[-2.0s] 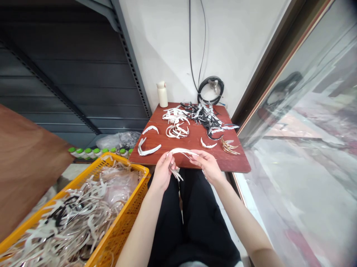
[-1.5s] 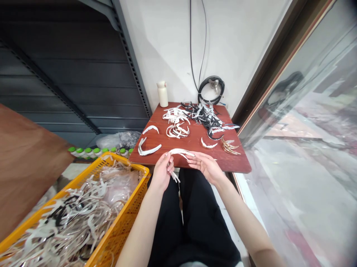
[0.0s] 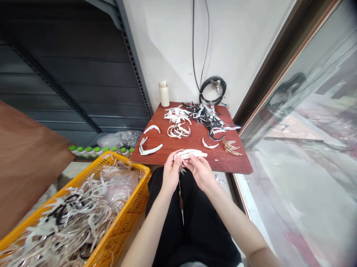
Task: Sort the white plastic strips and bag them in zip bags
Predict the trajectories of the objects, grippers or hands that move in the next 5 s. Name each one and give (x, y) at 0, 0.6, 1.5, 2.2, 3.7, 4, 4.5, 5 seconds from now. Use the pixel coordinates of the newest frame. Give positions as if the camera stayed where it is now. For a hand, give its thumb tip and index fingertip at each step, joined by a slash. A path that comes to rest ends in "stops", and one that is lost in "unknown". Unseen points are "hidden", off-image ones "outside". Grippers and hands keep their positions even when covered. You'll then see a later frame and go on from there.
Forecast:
left hand: (180, 156)/(182, 151) (173, 154)/(175, 148) (176, 155)/(181, 150) (186, 165)/(188, 151) (184, 160)/(186, 150) (184, 159)/(182, 149) (173, 154)/(177, 155) (182, 159)/(186, 156)
right hand: (191, 154)/(190, 156) (189, 156)/(188, 156) (204, 148)/(202, 155) (192, 154)/(190, 155) (192, 153)/(196, 164) (189, 154)/(190, 164) (191, 155)/(189, 160) (187, 156)/(186, 160)

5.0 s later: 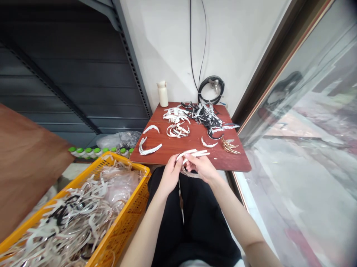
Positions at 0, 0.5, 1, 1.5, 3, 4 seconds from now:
bundle of white plastic strips: (185, 156) (183, 160) (181, 163) (184, 164) (166, 159) (166, 160)
left hand: (181, 157)/(185, 155) (185, 163)/(188, 167) (186, 165)/(186, 167) (187, 165)/(189, 169) (169, 153)/(173, 156) (166, 154)/(168, 157)
right hand: (186, 154)/(185, 158) (187, 159)/(185, 157) (186, 161)/(184, 156) (184, 158)/(185, 159) (184, 178)/(179, 174) (199, 157)/(198, 156)

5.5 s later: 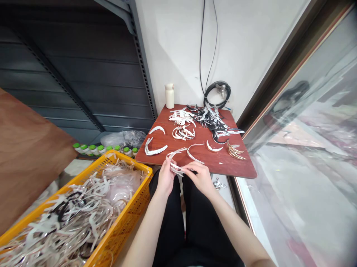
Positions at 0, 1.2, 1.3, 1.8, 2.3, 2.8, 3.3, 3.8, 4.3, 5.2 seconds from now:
bundle of white plastic strips: (170, 159) (161, 159) (161, 160) (166, 160) (165, 161) (167, 160) (166, 161) (174, 160) (186, 168) (183, 166)
small bunch of white plastic strips: (189, 154) (178, 152) (175, 155) (181, 155) (182, 156) (176, 159) (184, 153) (190, 153) (192, 151) (192, 151)
left hand: (170, 157)/(173, 162) (163, 158)/(162, 167) (164, 158)/(162, 167) (167, 158)/(168, 166) (161, 158)/(165, 167) (166, 158)/(167, 164) (164, 158)/(165, 166) (179, 163)/(178, 157) (190, 173)/(192, 165) (184, 165)/(187, 161)
right hand: (184, 170)/(182, 170) (184, 163)/(181, 162) (181, 168)/(178, 166) (187, 168)/(184, 166) (188, 169)/(186, 168) (182, 172)/(180, 173) (189, 165)/(187, 163) (195, 163)/(194, 160) (193, 167)/(184, 162) (194, 166)/(190, 162)

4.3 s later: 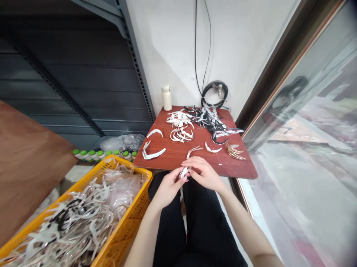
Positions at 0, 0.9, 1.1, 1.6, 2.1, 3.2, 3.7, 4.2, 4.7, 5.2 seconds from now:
bundle of white plastic strips: (184, 172) (181, 170) (180, 169) (176, 170) (164, 165) (167, 165) (164, 167) (170, 166) (159, 166) (157, 174)
small bunch of white plastic strips: (190, 152) (190, 152) (190, 152) (190, 152) (187, 153) (179, 160) (176, 162) hidden hidden hidden
left hand: (188, 177)/(190, 168) (182, 169)/(185, 164) (182, 168)/(184, 165) (178, 168)/(181, 169) (164, 164)/(167, 165) (167, 166)/(170, 166) (163, 168)/(167, 166) (169, 167)/(173, 168) (154, 164)/(159, 168) (155, 168)/(159, 161)
right hand: (191, 170)/(182, 165) (192, 170)/(189, 165) (190, 167)/(188, 164) (187, 161)/(185, 164) (188, 159)/(190, 162) (176, 173)/(173, 173) (174, 174)/(171, 174) (174, 176)/(168, 177) (180, 147)/(177, 147) (170, 138)/(170, 140)

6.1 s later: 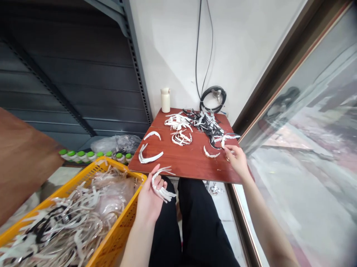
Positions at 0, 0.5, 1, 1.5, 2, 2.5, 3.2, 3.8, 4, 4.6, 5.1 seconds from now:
bundle of white plastic strips: (156, 185) (157, 184) (155, 183) (153, 184) (155, 184) (158, 183) (154, 184) (156, 183) (161, 184) (164, 185) (155, 187)
curved white plastic strip: (224, 141) (206, 153) (210, 156) hidden hidden hidden hidden hidden hidden hidden hidden
curved white plastic strip: hidden hidden (177, 138) (181, 131) (205, 146) (208, 157) hidden hidden hidden hidden hidden
curved white plastic strip: hidden hidden hidden hidden hidden hidden (171, 135) (199, 146) (208, 155) stops
curved white plastic strip: hidden hidden hidden hidden hidden hidden hidden hidden hidden (179, 142) (174, 135)
left hand: (155, 174)/(158, 165) (154, 174)/(157, 165) (153, 173)/(159, 167) (151, 175)/(159, 169) (154, 175)/(159, 168) (157, 176)/(162, 168) (152, 176)/(158, 169) (153, 177)/(159, 169) (159, 176)/(165, 169) (163, 177)/(167, 169) (152, 178)/(158, 170)
right hand: (226, 148)/(223, 148) (211, 156)/(210, 156) (181, 144)/(178, 142) (191, 123)/(189, 125) (206, 135)/(205, 131) (201, 146)/(200, 143) (171, 141)/(172, 143) (207, 149)/(205, 151) (215, 158)/(214, 159) (194, 142)/(194, 143) (175, 138)/(176, 141)

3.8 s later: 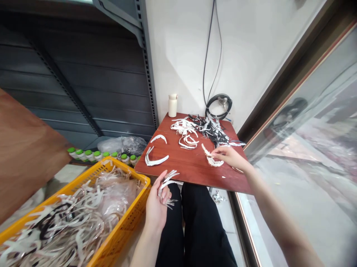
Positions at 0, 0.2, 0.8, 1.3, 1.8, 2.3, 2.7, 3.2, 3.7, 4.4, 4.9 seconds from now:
bundle of white plastic strips: (163, 186) (168, 187) (171, 188) (161, 190) (155, 191) (145, 193) (144, 193) (148, 193) (151, 192) (148, 193) (152, 190)
curved white plastic strip: (207, 152) (215, 161) (215, 162) (215, 162) hidden hidden hidden hidden hidden hidden hidden
curved white plastic strip: hidden hidden (185, 147) (180, 140) (146, 156) (146, 159) stops
curved white plastic strip: hidden hidden hidden hidden (185, 142) (185, 142) (185, 142) (186, 141) (188, 137) (190, 143) (182, 150)
left hand: (161, 180)/(166, 172) (166, 180)/(171, 172) (170, 181)/(174, 173) (159, 181)/(165, 173) (151, 185)/(157, 176) (140, 188)/(147, 179) (139, 189)/(145, 179) (145, 188)/(151, 179) (148, 187)/(153, 178) (145, 188)/(151, 179) (148, 186)/(153, 179)
right hand: (213, 155)/(211, 157) (221, 165)/(219, 166) (201, 147)/(200, 148) (181, 142)/(182, 146) (151, 164)/(152, 165) (150, 165)/(154, 164) (183, 144)/(184, 146) (197, 148)/(195, 149) (198, 133)/(194, 131) (191, 141)/(189, 142) (179, 146)/(177, 148)

